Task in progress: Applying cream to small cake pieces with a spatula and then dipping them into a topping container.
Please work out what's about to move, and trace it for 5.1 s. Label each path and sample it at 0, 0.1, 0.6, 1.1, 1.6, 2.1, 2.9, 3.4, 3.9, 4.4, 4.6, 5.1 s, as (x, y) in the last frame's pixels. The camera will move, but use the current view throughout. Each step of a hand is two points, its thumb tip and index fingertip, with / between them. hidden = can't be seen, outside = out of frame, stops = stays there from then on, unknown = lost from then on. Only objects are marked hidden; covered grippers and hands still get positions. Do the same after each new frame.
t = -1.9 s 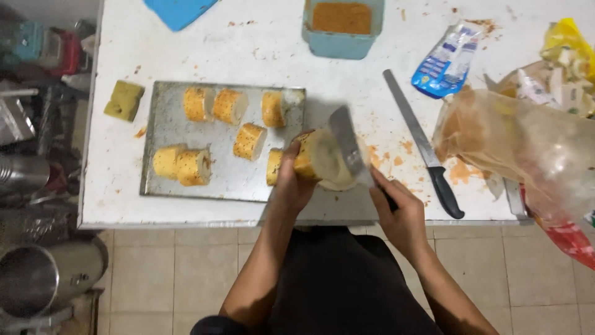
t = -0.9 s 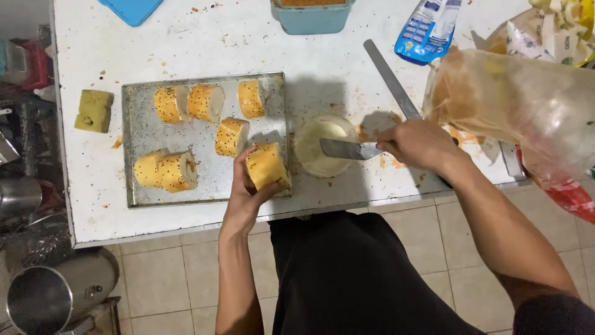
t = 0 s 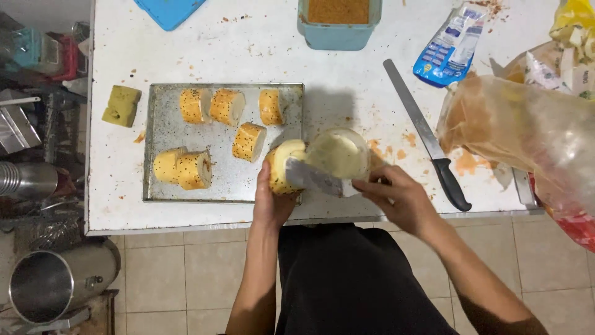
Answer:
metal spatula with black handle: (350, 188) (361, 185) (350, 190) (349, 192) (376, 166) (359, 167) (334, 175) (331, 165) (357, 171) (387, 169) (388, 157) (369, 162)
seeded roll cake piece: (286, 167) (288, 161) (295, 155) (282, 155) (260, 163) (245, 177) (278, 169) (227, 197) (240, 182) stops
seeded roll cake piece: (194, 170) (194, 170) (194, 170) (194, 170) (194, 170) (194, 170) (194, 170) (194, 170) (194, 170) (199, 170) (207, 170) (186, 177)
left hand: (259, 157)/(288, 149) (259, 152)/(291, 143) (283, 151)/(302, 140) (262, 156)/(282, 139) (236, 164)/(239, 139) (226, 177)/(229, 157) (256, 164)/(281, 147) (231, 191)/(221, 176) (246, 173)/(215, 161) (195, 181)/(195, 163) (210, 182)/(191, 153) (202, 188)/(161, 163)
right hand: (364, 191)/(354, 183) (378, 194)/(370, 186) (362, 197)/(353, 190) (359, 200)/(353, 192) (385, 162)/(385, 171) (369, 164)/(360, 164) (345, 185)/(334, 180) (342, 179)/(334, 168) (365, 183)/(364, 165) (399, 185)/(395, 165) (402, 168)/(395, 164) (383, 165)/(378, 156)

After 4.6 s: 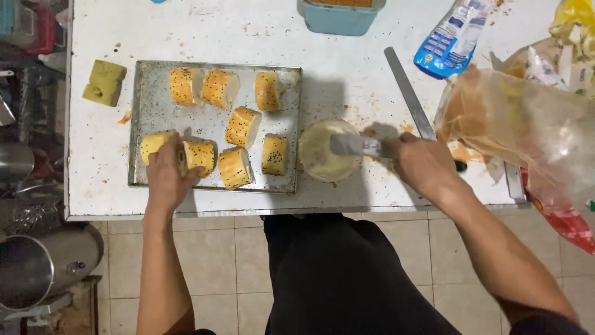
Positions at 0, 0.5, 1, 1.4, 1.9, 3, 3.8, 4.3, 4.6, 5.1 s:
metal spatula with black handle: (387, 149) (368, 153) (364, 171) (383, 178) (372, 167) (370, 169) (361, 177) (348, 184) (350, 144) (380, 155)
seeded roll cake piece: (198, 156) (177, 163) (261, 161) (318, 136) (322, 154) (300, 148) (290, 142) (280, 142) (320, 148) (280, 181)
left hand: (201, 169)/(181, 138) (194, 175)/(149, 147) (229, 157)/(251, 142) (289, 120)/(321, 117) (301, 135)/(318, 121) (280, 137)/(295, 117) (285, 137)/(284, 113) (253, 133)/(270, 113) (317, 147)/(305, 132) (281, 198)/(264, 154)
right hand: (400, 160)/(393, 156) (381, 157)/(376, 148) (374, 199)/(372, 170) (399, 189)/(393, 178) (380, 182)/(379, 161) (376, 185)/(378, 167) (371, 191)/(367, 170) (356, 195)/(354, 179) (355, 163)/(351, 149) (387, 151)/(386, 155)

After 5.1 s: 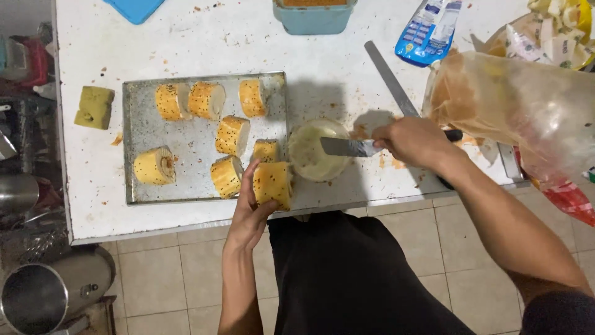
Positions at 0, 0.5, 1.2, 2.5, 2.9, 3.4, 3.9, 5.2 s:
metal spatula with black handle: (370, 148) (354, 154) (368, 169) (346, 174) (297, 169) (294, 155) (328, 172) (342, 153)
seeded roll cake piece: (272, 184) (272, 185) (282, 153) (254, 152) (247, 166) (150, 175) (174, 170) hidden
pale yellow roll cake piece: (154, 166) (154, 166) (154, 166) (154, 166) (154, 166) (154, 166) (154, 166) (188, 168)
left hand: (275, 200)/(255, 159) (276, 203)/(257, 166) (272, 162)/(271, 131) (249, 171)/(238, 128) (252, 181)/(243, 144) (171, 184)/(154, 157) (174, 180)/(167, 164) (150, 157)/(174, 142)
right hand: (376, 144)/(377, 148) (354, 153)/(354, 154) (389, 182)/(374, 175) (360, 186)/(355, 174) (314, 184)/(304, 169) (304, 171)/(298, 158) (334, 197)/(341, 178) (344, 154)/(348, 158)

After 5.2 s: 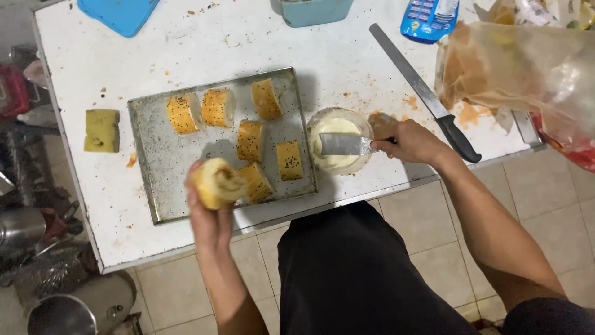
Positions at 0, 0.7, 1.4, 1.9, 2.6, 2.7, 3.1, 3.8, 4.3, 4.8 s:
metal spatula with black handle: (367, 145) (383, 164) (387, 162) (382, 171) (401, 142) (401, 138) (385, 140) (373, 132) (378, 145) (387, 149)
pale yellow roll cake piece: (219, 183) (311, 148) (340, 125) (330, 117) (329, 131) (328, 131) (330, 144) (339, 154) (322, 138) (321, 136)
left hand: (186, 180)/(203, 160) (287, 134)/(304, 125) (331, 115)/(332, 98) (315, 107)/(323, 90) (311, 116)/(326, 102) (310, 111)/(328, 106) (315, 120)/(329, 120) (369, 177)/(335, 136) (344, 144)/(319, 125) (331, 146)/(308, 110)
right hand: (370, 146)/(373, 150) (403, 167)/(391, 158) (404, 175)/(393, 163) (405, 181)/(396, 172) (410, 153)/(406, 143) (414, 154)/(410, 144) (395, 147)/(390, 140) (386, 133)/(376, 158) (396, 163)/(385, 152) (400, 157)/(394, 146)

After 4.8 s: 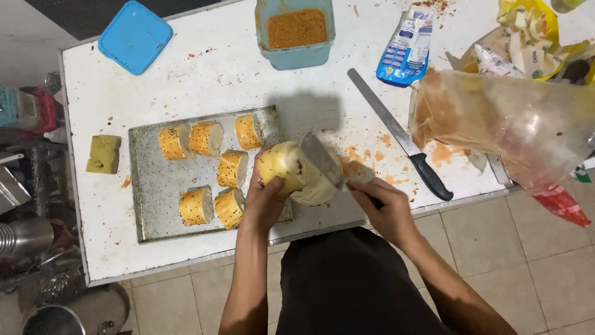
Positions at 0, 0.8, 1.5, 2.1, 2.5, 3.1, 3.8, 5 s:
metal spatula with black handle: (342, 182) (342, 171) (330, 158) (332, 186) (384, 181) (392, 203) (371, 184) (346, 194)
pale yellow roll cake piece: (283, 167) (272, 213) (313, 208) (266, 217) (308, 175) (321, 159) (308, 161) (285, 203)
left hand: (283, 178)/(270, 144) (280, 221)/(263, 195) (326, 224)/(304, 196) (258, 224)/(249, 203) (294, 188)/(303, 160) (319, 171)/(318, 137) (303, 172)/(304, 139) (277, 219)/(274, 182)
right hand: (353, 190)/(349, 179) (345, 167)/(342, 170) (324, 155)/(332, 156) (355, 185)/(335, 189) (400, 193)/(391, 183) (404, 218)/(397, 206) (380, 195)/(375, 182) (364, 198)/(353, 188)

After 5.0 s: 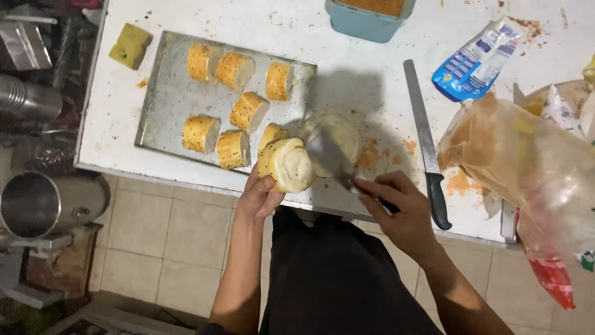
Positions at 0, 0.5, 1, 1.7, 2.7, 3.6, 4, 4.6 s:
metal spatula with black handle: (351, 180) (223, 189) (119, 107) (25, 71) (287, 141) (284, 111) stops
pale yellow roll cake piece: (286, 165) (208, 173) (119, 126) (142, 83) (117, 79) (101, 70) stops
clear plastic tub of cream: (332, 144) (332, 144) (332, 144) (332, 144) (332, 144) (357, 146) (378, 138) (378, 138)
metal baking tray: (227, 107) (227, 107) (227, 107) (227, 107) (227, 107) (220, 105) (231, 109) (213, 113)
left hand: (272, 176)/(284, 139) (228, 171)/(257, 136) (190, 138)/(228, 117) (215, 121)/(242, 98) (173, 102)/(163, 89) (141, 98)/(130, 73) (141, 110)/(140, 102) (117, 126)/(120, 110)
right hand: (366, 192)/(359, 177) (334, 190)/(322, 180) (299, 154)/(290, 140) (264, 175)/(256, 159) (346, 183)/(349, 167) (353, 173)/(349, 173) (312, 174)/(308, 176) (289, 166)/(284, 148)

